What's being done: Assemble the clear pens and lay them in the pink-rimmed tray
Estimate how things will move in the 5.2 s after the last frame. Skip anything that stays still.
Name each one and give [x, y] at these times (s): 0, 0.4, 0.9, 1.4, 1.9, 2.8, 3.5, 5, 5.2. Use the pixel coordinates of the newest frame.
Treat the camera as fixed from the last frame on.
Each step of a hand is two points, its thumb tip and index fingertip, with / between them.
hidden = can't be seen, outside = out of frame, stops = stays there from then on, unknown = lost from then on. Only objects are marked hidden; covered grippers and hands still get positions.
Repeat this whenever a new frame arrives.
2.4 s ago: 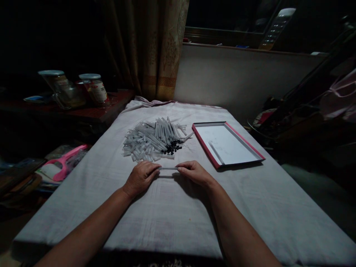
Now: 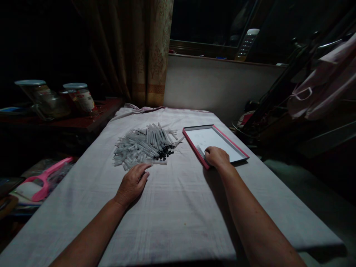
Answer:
clear pen barrel: [179, 141] [179, 141] [176, 139] [182, 145] [184, 143] [177, 156] stops
black ink refill: hidden hidden hidden [174, 143] [177, 137] [152, 161] stops
left hand: [147, 173]/[151, 166] [146, 172]/[150, 168] [146, 171]/[150, 167] [167, 146]/[168, 145] [170, 140]/[170, 140] [142, 163]/[145, 162] stops
right hand: [206, 152]/[204, 153] [181, 148]/[178, 143] [177, 141]/[176, 140] [182, 151]/[180, 144] [186, 150]/[184, 145] [187, 153]/[188, 155] [185, 154]/[186, 157] [186, 158]/[188, 158] [185, 158]/[186, 159]

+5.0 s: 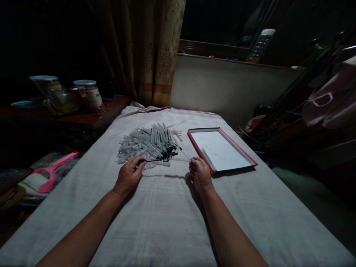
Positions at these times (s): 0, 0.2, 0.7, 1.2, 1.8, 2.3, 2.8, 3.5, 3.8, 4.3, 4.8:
clear pen barrel: [181, 159] [180, 161] [164, 165] [147, 164] [151, 165] [156, 168] [162, 174] [164, 175] stops
black end plug: hidden hidden hidden hidden [166, 159] [172, 164] [170, 172] [170, 174] stops
left hand: [144, 162]/[146, 162] [144, 163]/[146, 162] [153, 162]/[150, 155] [145, 157]/[145, 158] [151, 168]/[154, 163] [155, 173]/[160, 168] [160, 178]/[164, 172] [161, 180]/[165, 175] stops
right hand: [191, 161]/[192, 160] [189, 161]/[191, 161] [173, 166]/[173, 165] [168, 165]/[165, 165] [166, 160]/[167, 160] [172, 160]/[170, 162] [169, 170]/[170, 170] [170, 173]/[168, 176] [171, 172]/[169, 178] [171, 173]/[173, 184] [171, 173]/[171, 178]

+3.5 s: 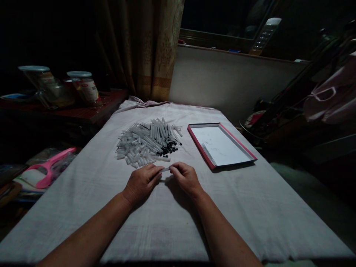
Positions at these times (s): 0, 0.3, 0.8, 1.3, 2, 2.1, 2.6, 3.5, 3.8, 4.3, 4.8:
clear pen barrel: [164, 170] [164, 170] [165, 172] [165, 171] [165, 170] [165, 170] [165, 171] [165, 169] [165, 169] [167, 171] [178, 159]
left hand: [162, 174]/[165, 170] [162, 174]/[165, 170] [163, 176]/[165, 172] [162, 175]/[165, 171] [162, 175]/[165, 171] [162, 175]/[165, 171] [162, 175]/[165, 171] [160, 171]/[159, 170] [161, 172]/[160, 171] [164, 172]/[163, 171] [154, 161]/[154, 160]
right hand: [171, 168]/[168, 171] [172, 167]/[169, 173] [171, 168]/[173, 178] [172, 168]/[172, 173] [172, 170]/[171, 172] [172, 170]/[171, 171] [172, 170]/[171, 172] [175, 167]/[175, 170] [174, 166]/[174, 171] [169, 174]/[166, 170] [182, 165]/[178, 161]

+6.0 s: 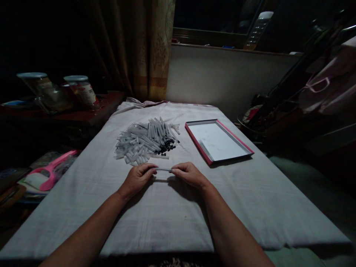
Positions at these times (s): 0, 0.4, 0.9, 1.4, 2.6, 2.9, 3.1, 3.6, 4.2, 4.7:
clear pen barrel: [165, 170] [162, 170] [209, 144] [207, 149] stops
clear pen cap: [155, 169] [155, 168] [204, 140] stops
black ink refill: hidden hidden hidden hidden hidden hidden hidden hidden [169, 136] [172, 150]
left hand: [155, 169]/[158, 169] [155, 169]/[157, 169] [151, 161]/[151, 157] [152, 163]/[153, 159] [145, 157]/[146, 159] [139, 155]/[140, 161] [140, 156]/[142, 161] [149, 162]/[152, 156] stops
right hand: [170, 171]/[170, 176] [168, 172]/[167, 178] [212, 146]/[211, 147] [212, 154]/[210, 152] [199, 145]/[196, 145] [163, 152]/[164, 151] [159, 151]/[161, 151] [160, 159]/[158, 160] [170, 137]/[169, 137] [185, 141]/[184, 146]

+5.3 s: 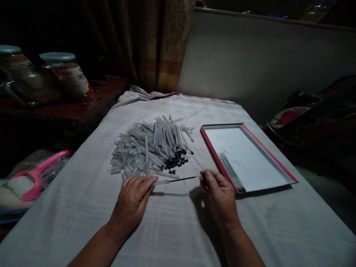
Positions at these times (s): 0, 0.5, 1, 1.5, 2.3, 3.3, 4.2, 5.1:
clear pen barrel: [160, 182] [162, 183] [165, 183] [166, 185] [170, 191] stops
black end plug: hidden [174, 172] [178, 178] [176, 182] [179, 189] [179, 192] stops
left hand: [150, 188]/[158, 179] [152, 189]/[158, 182] [153, 189]/[159, 181] [155, 190]/[162, 183] [161, 195]/[167, 188] stops
right hand: [206, 171]/[200, 173] [183, 176]/[172, 170] [180, 175]/[177, 177] [179, 186]/[174, 185] [182, 188]/[177, 189] [181, 192]/[177, 195] [182, 195]/[180, 198] [183, 196]/[180, 193]

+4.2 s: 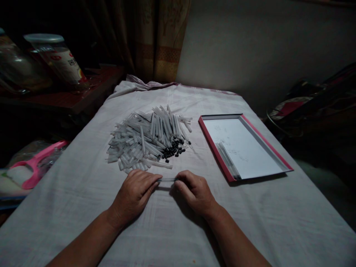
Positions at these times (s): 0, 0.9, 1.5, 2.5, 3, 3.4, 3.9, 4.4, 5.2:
clear pen barrel: [166, 180] [167, 180] [167, 179] [167, 180] [167, 180] [168, 180] [176, 172] [175, 172] [170, 174]
left hand: [158, 183]/[163, 177] [157, 183]/[162, 178] [157, 184]/[162, 178] [158, 184]/[163, 178] [160, 184]/[164, 179] [163, 186]/[167, 180] [148, 165]/[151, 163] [148, 166]/[153, 161] [152, 173]/[147, 167]
right hand: [178, 181]/[176, 184] [179, 182]/[176, 180] [178, 181]/[175, 183] [178, 181]/[176, 187] [176, 180]/[176, 187] [174, 182]/[173, 185] [187, 173]/[184, 176] [186, 175]/[182, 175] [188, 177]/[181, 177]

